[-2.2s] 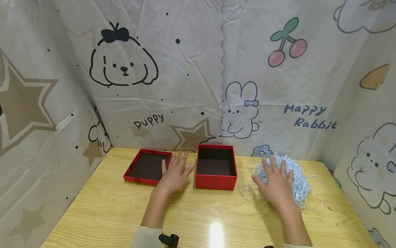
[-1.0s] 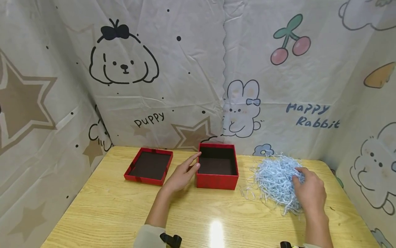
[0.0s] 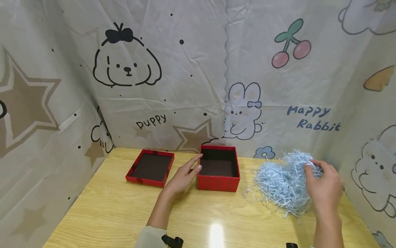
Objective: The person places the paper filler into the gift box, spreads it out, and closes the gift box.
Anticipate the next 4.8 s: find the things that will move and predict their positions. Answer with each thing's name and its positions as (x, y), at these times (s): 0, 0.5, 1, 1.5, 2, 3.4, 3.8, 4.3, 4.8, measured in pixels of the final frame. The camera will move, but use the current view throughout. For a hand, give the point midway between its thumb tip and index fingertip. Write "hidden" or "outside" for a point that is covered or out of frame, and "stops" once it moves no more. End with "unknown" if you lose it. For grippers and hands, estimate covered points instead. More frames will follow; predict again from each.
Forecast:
light blue shredded paper filler: (290, 179) (301, 163) (297, 147) (281, 134) (251, 128) (219, 165) (212, 165) (217, 166) (217, 166)
right hand: (306, 162) (313, 155) (308, 139) (294, 124) (265, 118) (219, 152) (211, 156) (221, 151) (238, 155)

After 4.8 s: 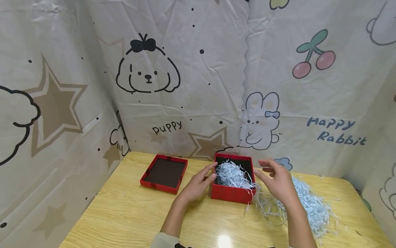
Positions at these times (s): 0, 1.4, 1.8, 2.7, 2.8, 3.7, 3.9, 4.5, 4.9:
light blue shredded paper filler: (233, 175) (284, 196) (287, 193) (292, 185) (292, 185) (279, 139) (266, 134) (237, 145) (232, 168)
right hand: (254, 165) (286, 180) (292, 174) (300, 162) (301, 163) (284, 129) (271, 125) (240, 135) (234, 155)

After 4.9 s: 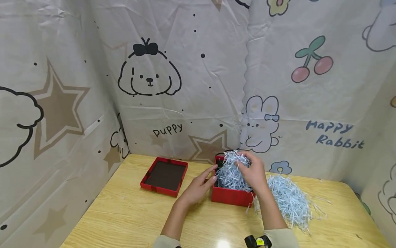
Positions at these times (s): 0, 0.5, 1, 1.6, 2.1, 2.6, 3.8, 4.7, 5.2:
light blue shredded paper filler: (233, 170) (225, 177) (227, 176) (233, 177) (233, 177) (277, 198) (280, 192) (280, 184) (276, 173)
right hand: (234, 157) (224, 173) (226, 166) (263, 163) (297, 174) (278, 178) (289, 172) (293, 163) (284, 149)

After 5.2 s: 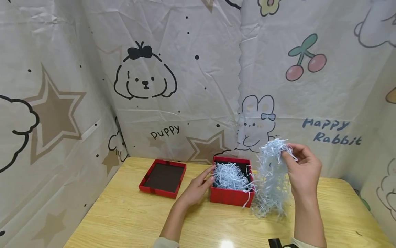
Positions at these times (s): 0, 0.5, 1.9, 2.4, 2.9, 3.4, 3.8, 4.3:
light blue shredded paper filler: (272, 172) (253, 151) (224, 178) (225, 177) (228, 179) (228, 179) (224, 180) (231, 179)
right hand: (280, 147) (257, 123) (224, 175) (225, 173) (231, 165) (220, 167) (218, 173) (220, 168)

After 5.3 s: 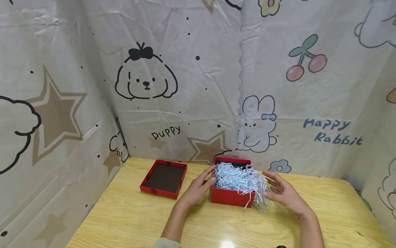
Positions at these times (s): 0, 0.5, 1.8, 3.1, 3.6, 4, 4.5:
light blue shredded paper filler: (239, 179) (240, 179) (235, 170) (226, 177) (228, 178) (228, 178) (224, 179)
right hand: (261, 180) (253, 184) (242, 152) (223, 169) (233, 161) (224, 167) (221, 177)

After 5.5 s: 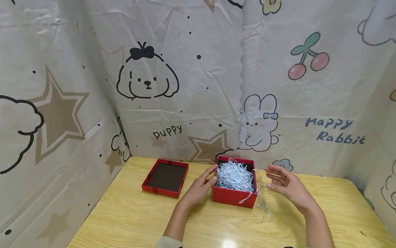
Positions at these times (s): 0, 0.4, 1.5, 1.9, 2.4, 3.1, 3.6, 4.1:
right hand: (264, 173) (259, 191) (262, 182) (266, 174) (257, 158) (230, 157) (247, 158) (257, 169)

